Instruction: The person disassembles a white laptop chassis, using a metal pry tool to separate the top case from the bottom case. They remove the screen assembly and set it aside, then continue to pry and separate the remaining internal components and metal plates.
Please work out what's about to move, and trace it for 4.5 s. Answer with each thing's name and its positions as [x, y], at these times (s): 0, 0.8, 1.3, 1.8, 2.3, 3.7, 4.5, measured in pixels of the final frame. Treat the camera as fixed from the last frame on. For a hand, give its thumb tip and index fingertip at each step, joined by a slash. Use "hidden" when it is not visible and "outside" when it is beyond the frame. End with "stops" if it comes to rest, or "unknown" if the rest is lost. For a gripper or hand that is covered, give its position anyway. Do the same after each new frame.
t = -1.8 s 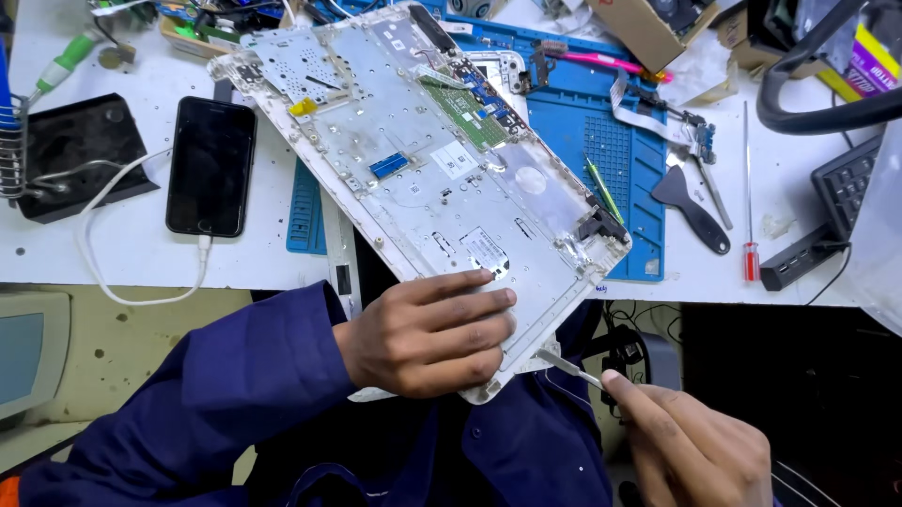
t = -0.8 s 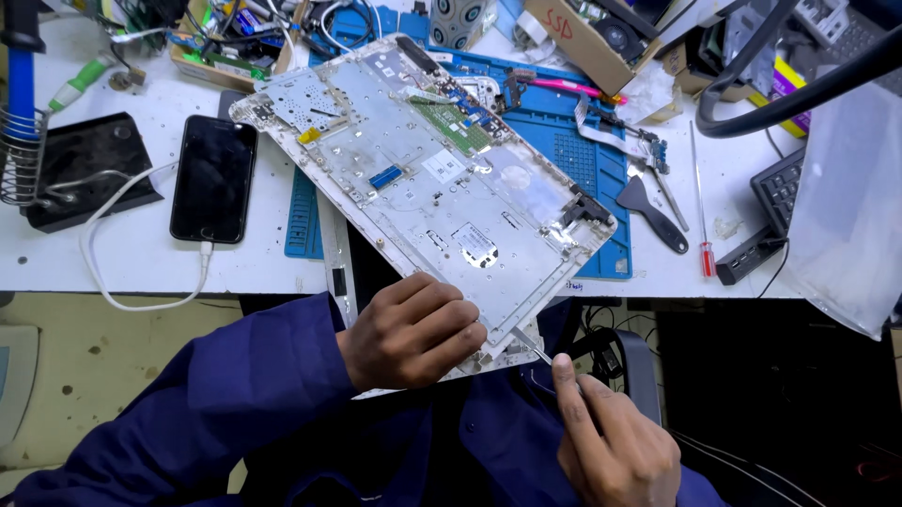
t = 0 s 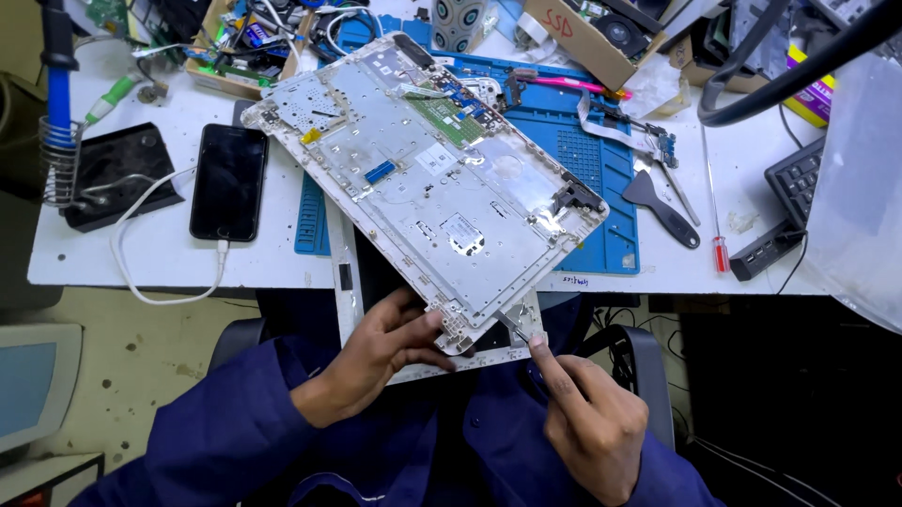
white laptop top case with metal plate: [426, 189] [417, 193] [417, 195] [418, 193] [419, 192] [401, 198] [397, 202]
metal pry tool: [523, 335] [508, 334] [504, 336] [504, 333] [499, 336] [481, 330] [478, 337]
left hand: [440, 317]/[453, 290] [466, 319]/[465, 283] [466, 330]/[470, 292] [456, 323]/[462, 293] [458, 330]/[462, 295] [457, 325]/[453, 314] [452, 328]/[470, 295]
right hand: [571, 364]/[537, 341] [549, 371]/[518, 337] [521, 367]/[514, 340] [520, 362]/[514, 336] [514, 364]/[509, 337] [519, 368]/[473, 325] [522, 364]/[481, 336]

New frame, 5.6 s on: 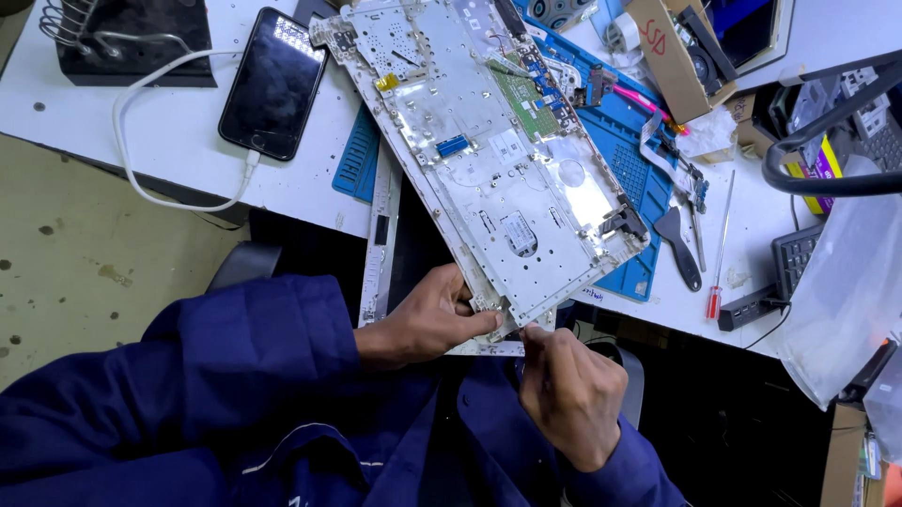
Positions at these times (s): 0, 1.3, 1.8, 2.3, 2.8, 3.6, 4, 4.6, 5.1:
white laptop top case with metal plate: [489, 169] [487, 164] [503, 183] [505, 183] [507, 180] [511, 182] [548, 186] [574, 190] [561, 203]
metal pry tool: [517, 331] hidden [574, 352] [583, 380] [584, 372] [578, 357] [651, 384] [712, 389] [657, 328]
left hand: [507, 317]/[518, 286] [494, 280]/[496, 254] [497, 309]/[509, 288] [495, 302]/[506, 273] [493, 300]/[504, 269] [493, 296]/[498, 266] [510, 273]/[487, 271] [525, 245]/[528, 257] [522, 262]/[503, 272]
right hand: [530, 333]/[533, 340] [532, 316]/[536, 333] [602, 388]/[606, 385] [604, 411]/[602, 400] [600, 397]/[600, 386] [595, 390]/[597, 379] [661, 422]/[673, 406] [725, 435]/[736, 413] [676, 364]/[671, 337]

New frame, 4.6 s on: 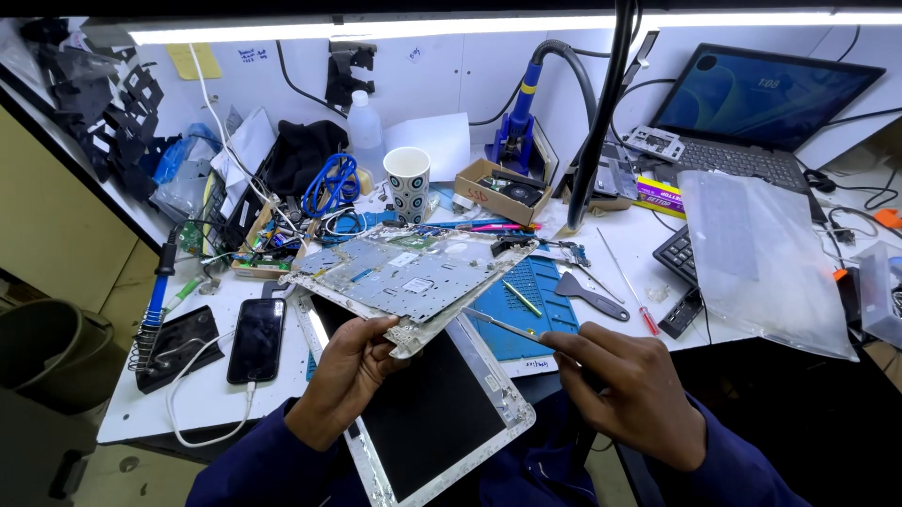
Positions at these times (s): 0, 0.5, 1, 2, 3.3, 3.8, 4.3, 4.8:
white laptop top case with metal plate: [402, 275] [401, 285] [402, 288] [389, 291] [391, 299] [389, 297] [392, 300] [376, 295]
metal pry tool: [521, 332] [489, 320] [483, 342] [464, 370] [446, 356] [462, 377] [465, 364] [449, 351]
left hand: [394, 317]/[402, 325] [402, 330]/[394, 342] [405, 343]/[381, 355] [440, 348]/[471, 355] [439, 361]/[480, 377] [429, 364]/[468, 365] [436, 367]/[464, 358] [415, 354]/[429, 343]
right hand: [559, 359]/[540, 337] [519, 336]/[500, 321] [496, 371]/[486, 347] [451, 374]/[442, 346] [447, 358]/[436, 345] [457, 385]/[448, 367] [477, 383]/[468, 366] [481, 372]/[454, 353]

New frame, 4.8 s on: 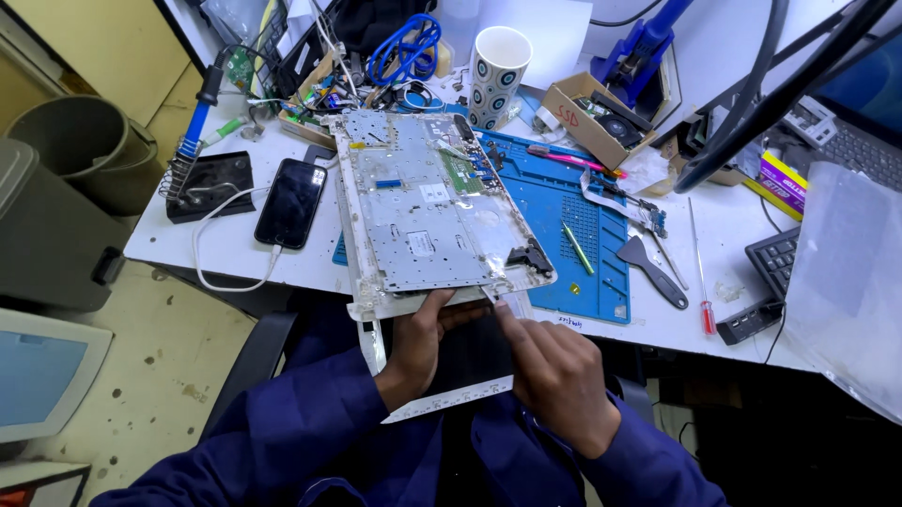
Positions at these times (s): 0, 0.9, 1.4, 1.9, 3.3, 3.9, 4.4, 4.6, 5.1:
white laptop top case with metal plate: [427, 207] [408, 211] [413, 212] [411, 212] [403, 214] [411, 215] [408, 221] [404, 219] [399, 218]
metal pry tool: [495, 300] [476, 313] [475, 305] [464, 308] [457, 309] [465, 284] [457, 310] [457, 304] [495, 327]
left hand: [452, 286]/[470, 279] [451, 300]/[460, 284] [467, 303]/[464, 286] [464, 305]/[455, 289] [452, 302]/[438, 282] [460, 309]/[457, 287] [459, 314]/[445, 297] [454, 309]/[443, 292] [459, 308]/[459, 290]
right hand: [524, 334]/[500, 304] [473, 318]/[473, 301] [474, 309]/[485, 313] [470, 326]/[467, 309] [456, 316]/[459, 328] [471, 277]/[478, 307] [460, 325]/[455, 317] [455, 319]/[457, 314] [505, 348]/[504, 345]

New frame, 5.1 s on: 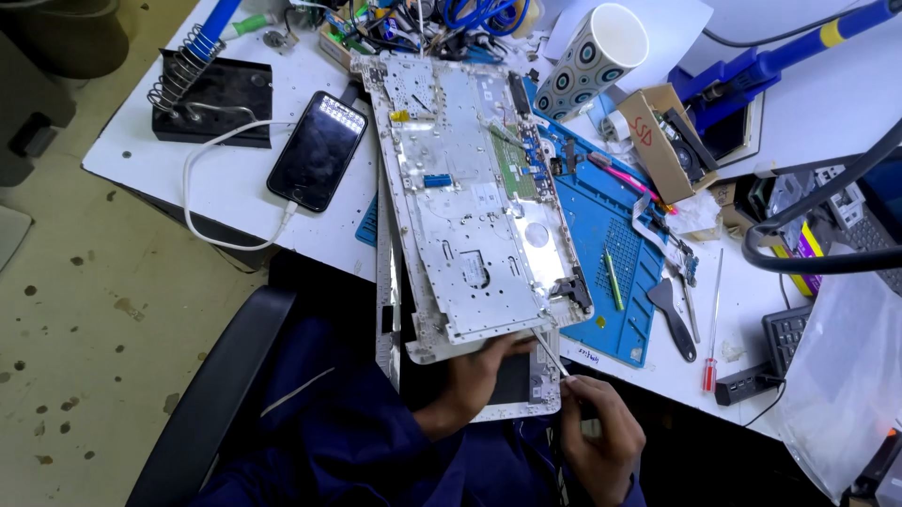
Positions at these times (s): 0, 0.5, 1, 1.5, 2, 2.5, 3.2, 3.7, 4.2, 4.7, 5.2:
white laptop top case with metal plate: [469, 208] [491, 208] [514, 229] [554, 253] [530, 285] [485, 248] [474, 242] [470, 246] [475, 251] [469, 254] [460, 254]
metal pry tool: [557, 362] [651, 345] [604, 442] [647, 450] [675, 466] [716, 465] [624, 404] [584, 392] [574, 396] [557, 395] [542, 385]
left hand: [519, 330]/[519, 308] [557, 378]/[574, 331] [576, 407]/[566, 397] [546, 436]/[558, 358] [524, 335]/[533, 326] [514, 317]/[515, 315] [502, 314]/[508, 319] [506, 318]/[507, 321] [506, 328]/[504, 343] [501, 335]/[497, 353] [494, 331]/[492, 361]
right hand: [563, 387]/[565, 386] [706, 379]/[696, 369] [616, 344]/[577, 349] [648, 364]/[646, 323] [696, 361]/[662, 349] outside/[759, 476] [648, 456]/[643, 435] [622, 440]/[598, 419] [608, 438]/[586, 417] [574, 432]/[568, 416] [562, 428]/[550, 409]

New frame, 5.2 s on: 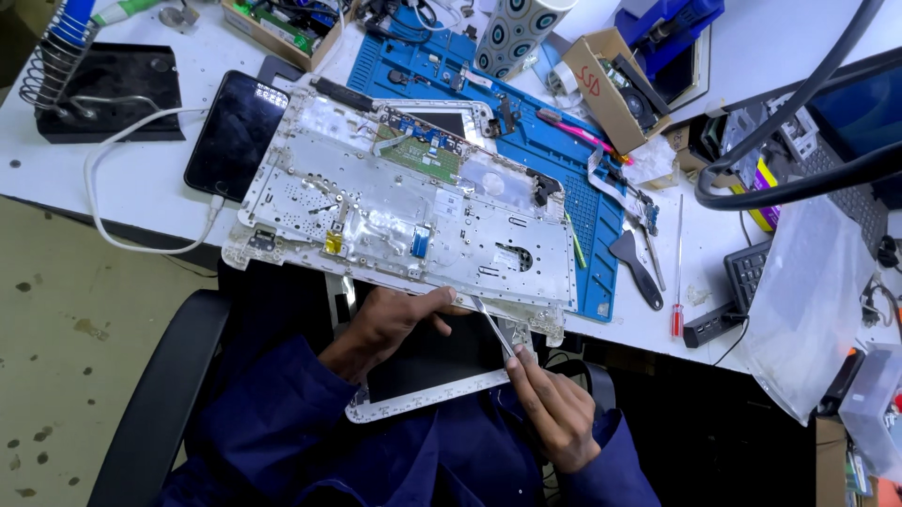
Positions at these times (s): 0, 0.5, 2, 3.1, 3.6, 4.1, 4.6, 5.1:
white laptop top case with metal plate: [413, 218] [420, 213] [464, 205] [467, 189] [477, 210] [475, 228] [493, 231] [484, 185]
metal pry tool: [502, 339] [497, 344] [518, 339] [543, 352] [572, 358] [563, 361] [633, 353] [682, 295]
left hand: [454, 293]/[456, 322] [460, 268]/[465, 269] [452, 249]/[502, 257] [500, 304]/[522, 312] outside/[562, 477] [335, 404]/[476, 199] [377, 219]/[361, 149] [329, 96]/[294, 89]
right hand: [524, 378]/[510, 361] [502, 404]/[502, 363] [519, 350]/[523, 324] [554, 365]/[538, 393] [584, 367]/[566, 394] [576, 375]/[567, 405] [641, 371]/[631, 342] [674, 304]/[694, 294]

